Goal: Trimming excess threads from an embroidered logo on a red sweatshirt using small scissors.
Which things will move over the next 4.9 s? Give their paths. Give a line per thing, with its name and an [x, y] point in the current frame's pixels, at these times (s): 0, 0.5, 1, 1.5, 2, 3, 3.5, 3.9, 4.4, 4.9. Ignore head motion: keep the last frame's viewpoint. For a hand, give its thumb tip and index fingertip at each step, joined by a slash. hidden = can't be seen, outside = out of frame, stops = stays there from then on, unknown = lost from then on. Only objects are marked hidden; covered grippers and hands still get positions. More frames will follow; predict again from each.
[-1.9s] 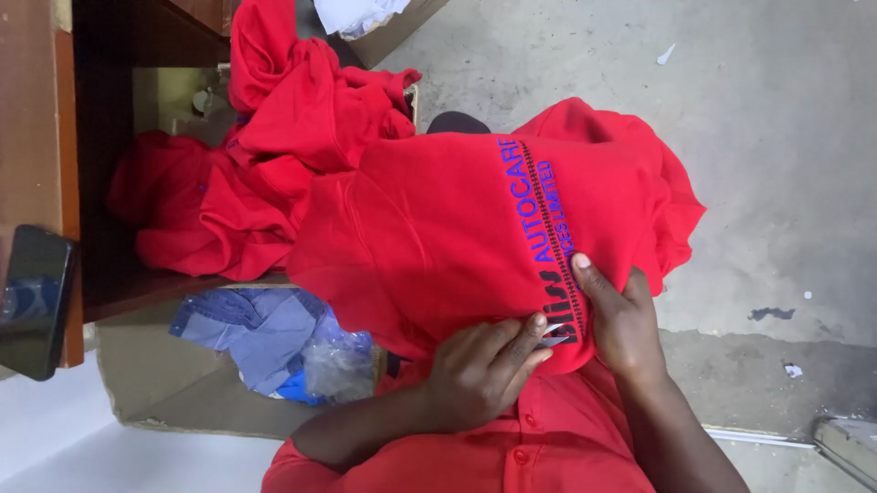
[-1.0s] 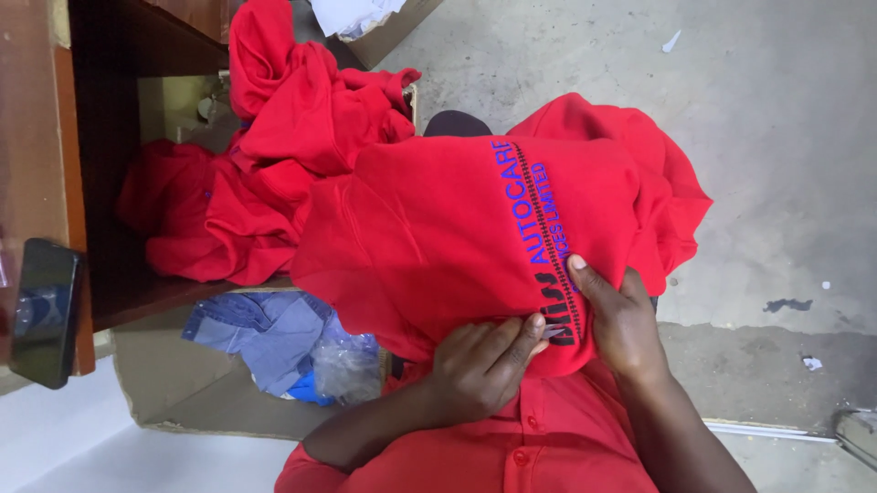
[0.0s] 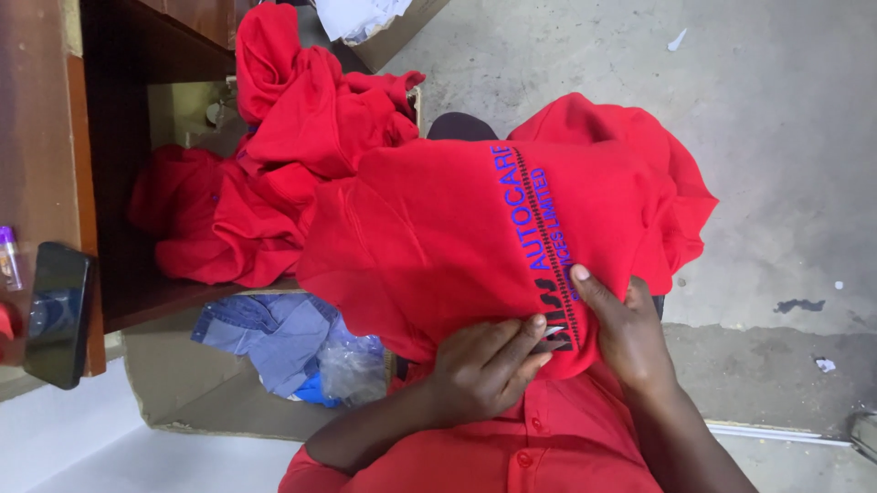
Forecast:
left hand: [546, 354]/[537, 323] [549, 349]/[542, 322] [550, 343]/[549, 322] [548, 340]/[543, 322] [535, 346]/[523, 315] [549, 362]/[541, 335] [556, 355]/[545, 329] [555, 356]/[546, 327] [559, 360]/[549, 335] [547, 342]/[558, 325]
right hand: [575, 265]/[558, 266] [577, 270]/[568, 297] [576, 270]/[559, 279] [579, 276]/[563, 269] [572, 294]/[569, 258] [574, 285]/[565, 267] [573, 285]/[568, 272] [574, 286]/[571, 285] [572, 280]/[557, 272] [565, 280]/[555, 276]

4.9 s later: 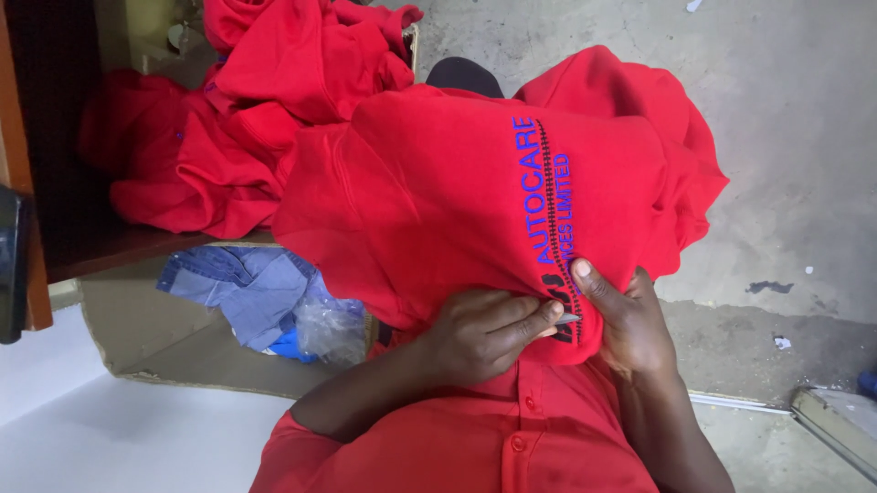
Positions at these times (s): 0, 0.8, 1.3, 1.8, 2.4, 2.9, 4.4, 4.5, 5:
left hand: [551, 326]/[564, 307] [547, 334]/[563, 310] [555, 341]/[552, 318] [558, 343]/[555, 315] [551, 336]/[565, 313] [554, 336]/[557, 311] [556, 340]/[566, 311] [555, 338]/[565, 311] [544, 333]/[560, 313]
right hand: [574, 259]/[563, 254] [577, 262]/[574, 256] [581, 267]/[576, 242] [578, 268]/[571, 248] [576, 263]/[571, 256] [577, 266]/[573, 244] [581, 255]/[567, 249] stops

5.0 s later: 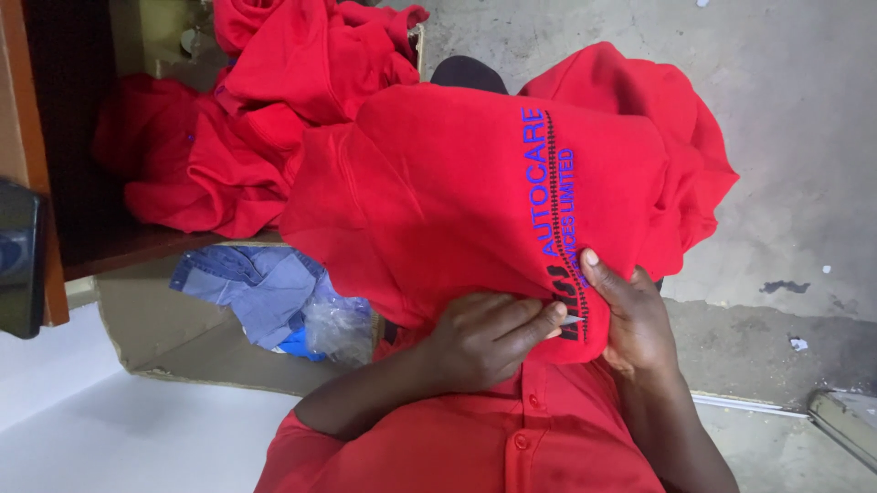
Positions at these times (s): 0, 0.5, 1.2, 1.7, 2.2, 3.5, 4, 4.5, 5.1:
red sweatshirt with embroidered logo: [506, 197] [505, 197] [499, 204] [500, 209] [495, 213] [506, 212] [506, 215] [503, 217] [493, 220]
small metal thread scissors: [566, 320] [566, 316] [557, 399] [407, 247] [496, 269] [507, 261] [505, 266] stops
left hand: [546, 329]/[562, 310] [544, 334]/[561, 309] [563, 389]/[597, 375] [424, 235]/[427, 180] [498, 286]/[502, 241] [492, 277]/[515, 256] [483, 282]/[513, 261] [498, 276]/[502, 250] [498, 279]/[502, 249]
right hand: [583, 248]/[569, 245] [585, 253]/[572, 248] [588, 263]/[578, 234] [588, 270]/[580, 249] [609, 285]/[589, 249] [593, 267]/[573, 228] [596, 262]/[577, 226] [597, 258]/[581, 223] [610, 274]/[586, 225]

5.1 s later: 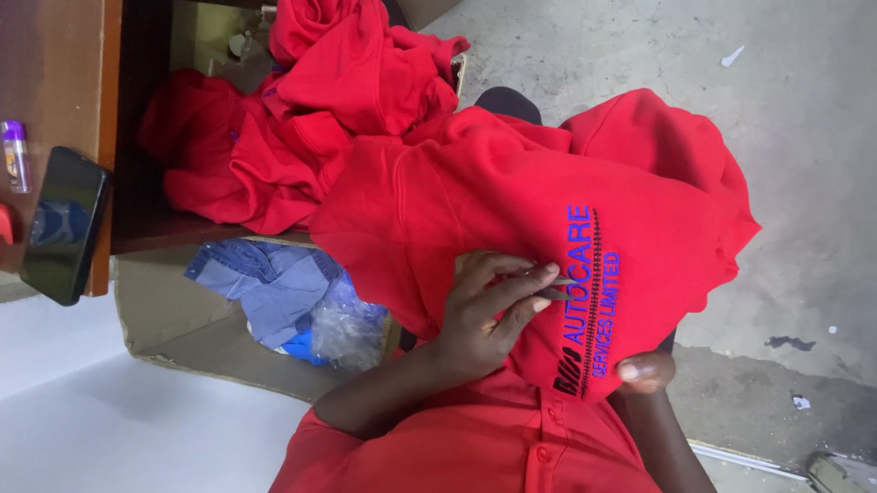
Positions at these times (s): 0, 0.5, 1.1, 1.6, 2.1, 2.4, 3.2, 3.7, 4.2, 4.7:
red sweatshirt with embroidered logo: [530, 242] [532, 244] [534, 246] [540, 238] [543, 238] [543, 240] [544, 237] [538, 230] [544, 228] [547, 228]
small metal thread scissors: [552, 288] [555, 291] [549, 290] [577, 315] [583, 317] [588, 313] [585, 309] [585, 348] [590, 342] [592, 342]
left hand: [544, 296]/[553, 268] [547, 299]/[557, 280] [542, 301]/[564, 282] [571, 326]/[580, 301] [575, 322]/[586, 300] [565, 319]/[591, 306] [574, 321]/[588, 295] [568, 349]/[583, 331] [575, 348]/[588, 326] [577, 347]/[591, 327]
right hand: [641, 306]/[621, 257] [638, 299]/[608, 262] [635, 301]/[605, 272] [630, 296]/[638, 259] [634, 298]/[638, 249] [625, 293]/[629, 261] [634, 288]/[627, 262] [620, 314]/[625, 275] [619, 309]/[643, 270] [619, 308]/[640, 296]

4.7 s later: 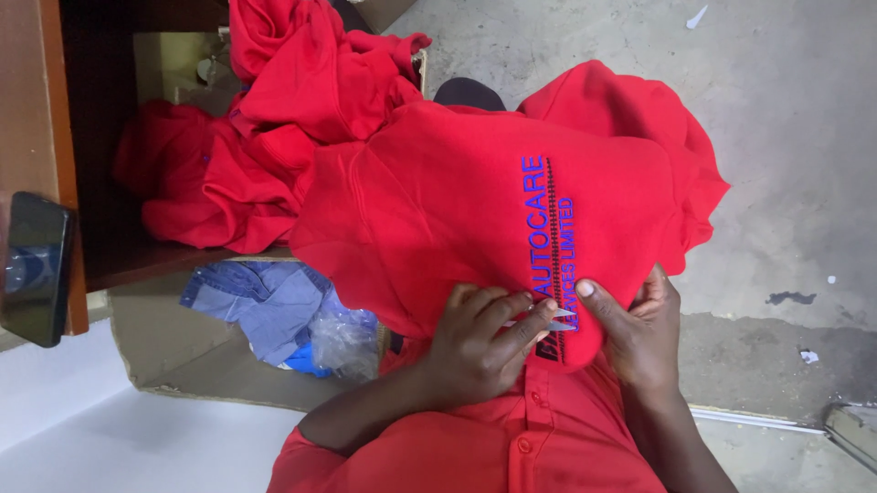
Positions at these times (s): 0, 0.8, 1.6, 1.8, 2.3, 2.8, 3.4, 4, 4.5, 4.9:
red sweatshirt with embroidered logo: [503, 211] [499, 212] [500, 212] [500, 211] [498, 214] [497, 217] [495, 229] [490, 231] [490, 235] [502, 232]
small metal thread scissors: [555, 319] [551, 316] [554, 314] [552, 314] [554, 316] [557, 326] [518, 282] [516, 280] [522, 279] [509, 276]
left hand: [543, 326]/[552, 304] [529, 324]/[545, 314] [532, 319]/[550, 308] [528, 316]/[550, 308] [524, 332]/[549, 313] [551, 336]/[567, 300] [510, 300]/[516, 272] [508, 294]/[516, 269] [502, 289]/[519, 275] [483, 282]/[509, 269]
right hand: [581, 282]/[602, 267] [574, 272]/[600, 263] [574, 273]/[602, 264] [577, 274]/[603, 265] [574, 274]/[597, 261] [594, 244]/[587, 203] [600, 297]/[573, 241] [592, 307]/[569, 241] [580, 317]/[560, 255] [601, 317]/[590, 251]

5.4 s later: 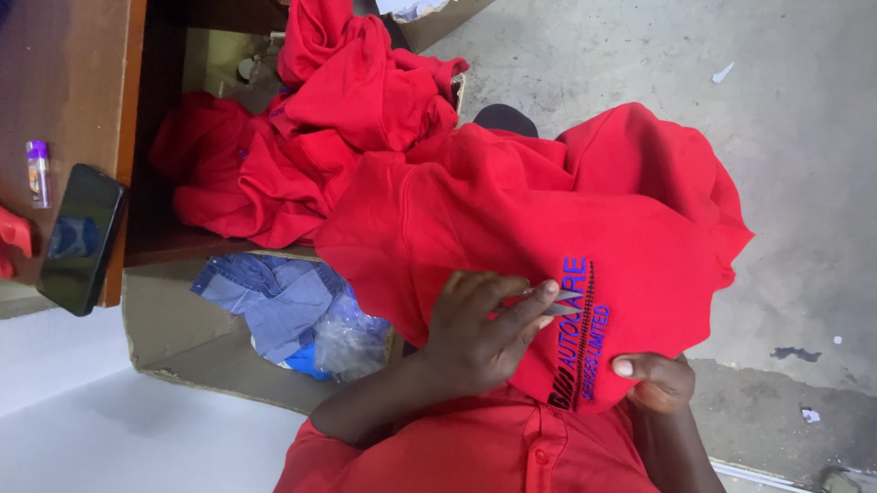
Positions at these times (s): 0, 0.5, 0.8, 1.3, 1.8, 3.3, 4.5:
right hand: [623, 362]/[617, 311] [622, 367]/[588, 284] [623, 366]/[580, 296] [624, 365]/[587, 292] [616, 375]/[589, 300] [618, 371]/[581, 291] [618, 372]/[574, 291]

